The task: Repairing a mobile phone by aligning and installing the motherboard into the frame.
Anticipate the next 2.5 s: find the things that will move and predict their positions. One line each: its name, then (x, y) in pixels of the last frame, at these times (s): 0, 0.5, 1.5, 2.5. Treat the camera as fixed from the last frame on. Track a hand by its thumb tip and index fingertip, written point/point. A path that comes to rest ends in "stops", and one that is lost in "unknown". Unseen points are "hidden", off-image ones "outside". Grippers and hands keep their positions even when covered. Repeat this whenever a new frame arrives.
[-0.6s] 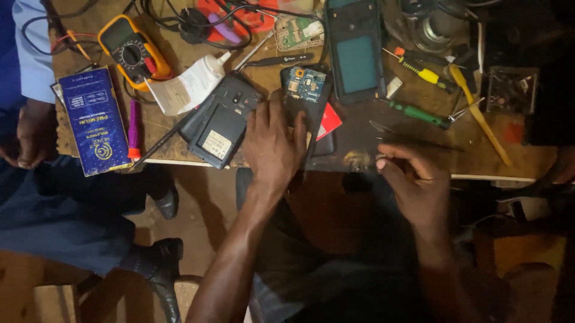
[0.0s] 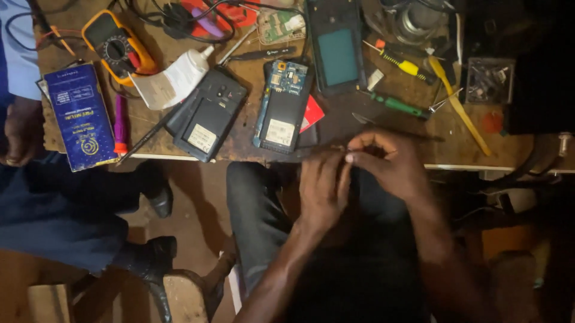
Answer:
dark metal tweezers: (398, 131) (398, 131) (403, 128) (411, 120)
left hand: (350, 165)/(344, 152) (350, 167)/(349, 166) (347, 161)/(347, 161) (344, 165)/(345, 166)
right hand: (349, 158)/(351, 148) (348, 167)/(348, 158) (374, 141)/(374, 145) (348, 166)/(348, 154)

